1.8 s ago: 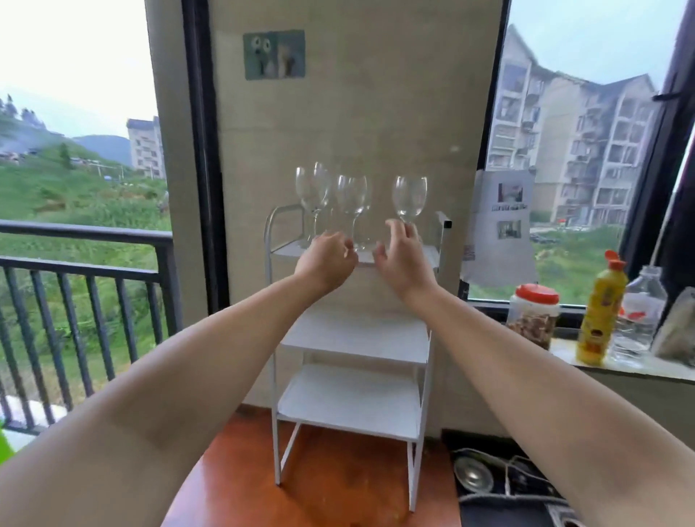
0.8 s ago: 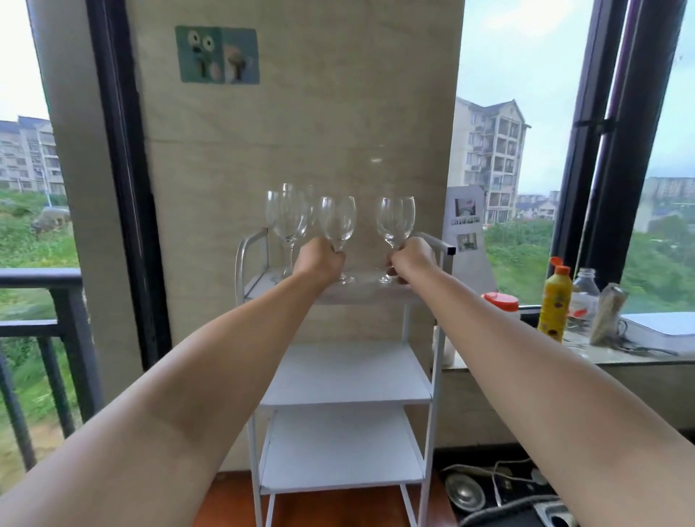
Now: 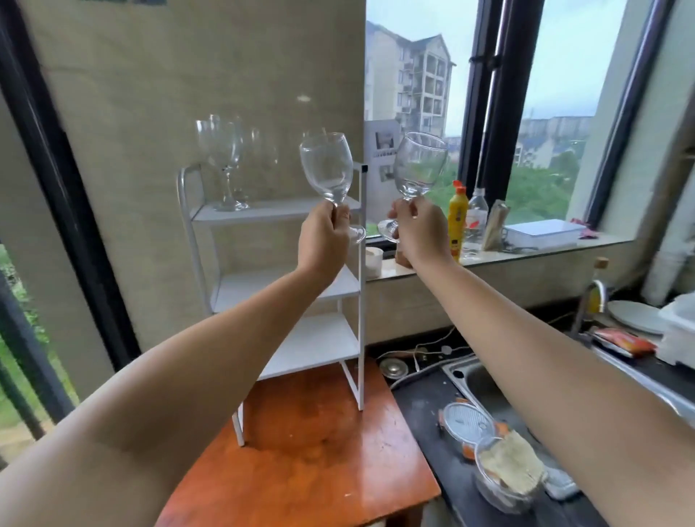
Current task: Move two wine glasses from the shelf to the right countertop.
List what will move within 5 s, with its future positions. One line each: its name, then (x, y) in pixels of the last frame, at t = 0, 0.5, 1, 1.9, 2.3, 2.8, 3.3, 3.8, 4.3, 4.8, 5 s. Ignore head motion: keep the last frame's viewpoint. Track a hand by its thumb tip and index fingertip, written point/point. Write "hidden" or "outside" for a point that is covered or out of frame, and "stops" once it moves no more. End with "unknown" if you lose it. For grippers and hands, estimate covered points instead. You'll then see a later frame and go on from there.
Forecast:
small clear wine glass: (330, 179) outside outside hidden hidden hidden hidden hidden hidden hidden hidden
small clear wine glass: (415, 177) outside hidden hidden hidden hidden hidden hidden hidden hidden hidden
left hand: (339, 205)/(341, 224) outside outside unknown
right hand: (401, 200)/(390, 213) outside unknown

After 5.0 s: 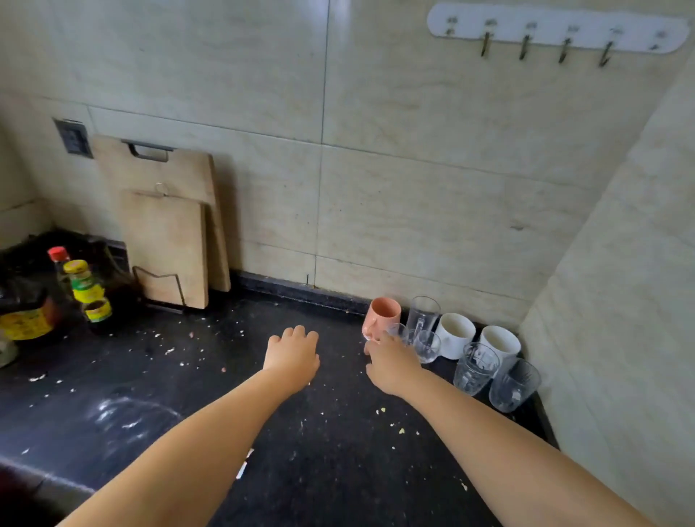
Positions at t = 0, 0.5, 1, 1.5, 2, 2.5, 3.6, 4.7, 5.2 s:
left hand: (316, 349)/(311, 337) (177, 489)/(167, 468) unknown
right hand: (371, 360)/(370, 348) (260, 467)/(248, 440) outside unknown

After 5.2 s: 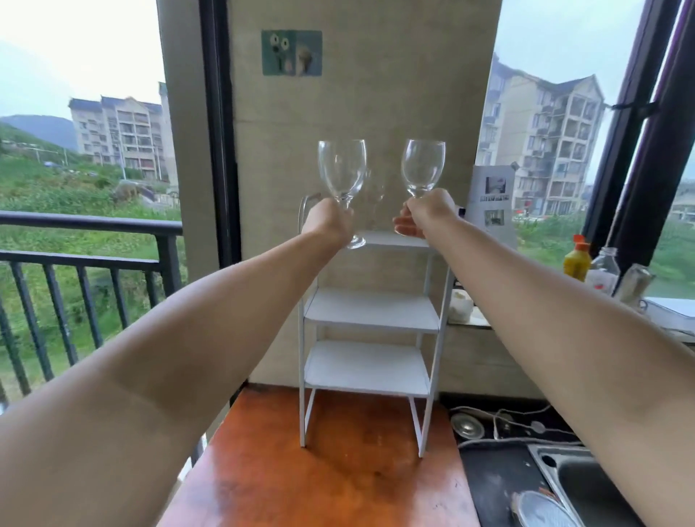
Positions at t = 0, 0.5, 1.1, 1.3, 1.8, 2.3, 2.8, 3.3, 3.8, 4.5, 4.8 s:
large clear wine glass: (343, 184) (395, 316) outside hidden hidden hidden hidden hidden hidden hidden hidden
small clear wine glass: (421, 177) (496, 311) outside hidden hidden hidden hidden hidden hidden hidden hidden
left hand: (345, 211)/(341, 222) (398, 342)/(396, 353) outside outside unknown
right hand: (412, 207)/(405, 203) (469, 343)/(464, 338) outside unknown

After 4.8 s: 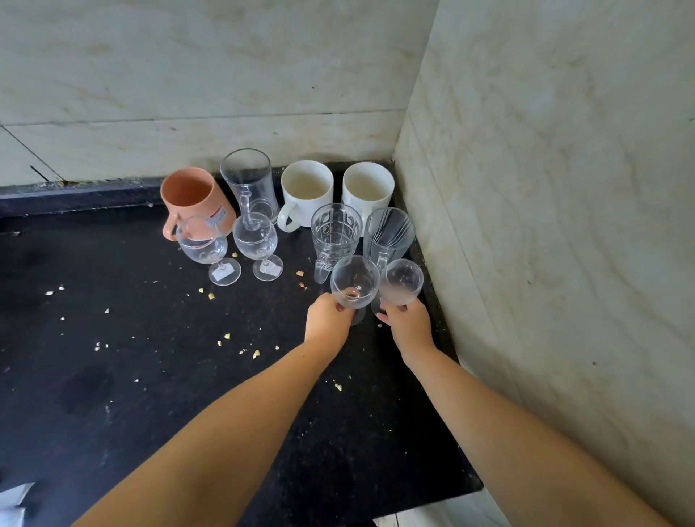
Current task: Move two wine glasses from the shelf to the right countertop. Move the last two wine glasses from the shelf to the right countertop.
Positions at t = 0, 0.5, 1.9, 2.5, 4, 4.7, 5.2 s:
left hand: (351, 297)/(353, 311) (315, 299)/(320, 289) unknown
right hand: (383, 299)/(383, 291) (404, 312)/(410, 288) outside unknown

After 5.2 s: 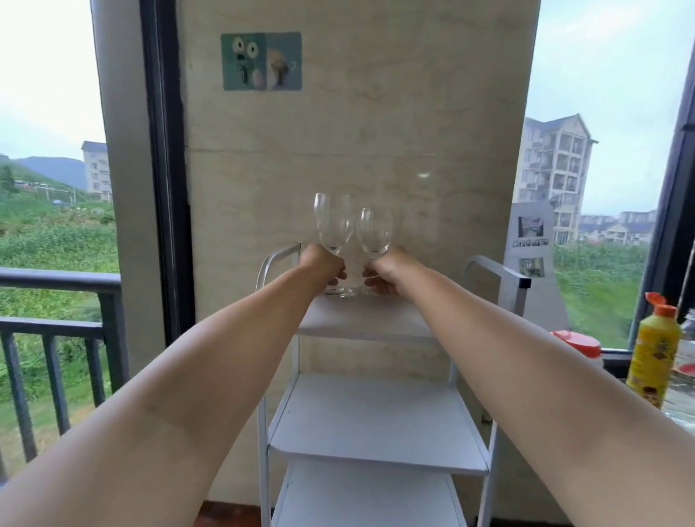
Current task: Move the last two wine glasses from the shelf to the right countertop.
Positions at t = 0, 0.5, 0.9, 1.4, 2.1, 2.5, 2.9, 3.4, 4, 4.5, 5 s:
large clear wine glass: (335, 233) (300, 211) (307, 311) hidden hidden hidden hidden hidden hidden hidden hidden
small clear wine glass: (375, 240) (387, 220) (497, 322) hidden hidden hidden hidden hidden hidden hidden hidden
left hand: (338, 267)/(343, 271) (315, 256)/(322, 265) (336, 352)/(346, 384) outside unknown
right hand: (370, 269)/(367, 268) (374, 255)/(368, 261) (446, 347)/(437, 347) outside unknown

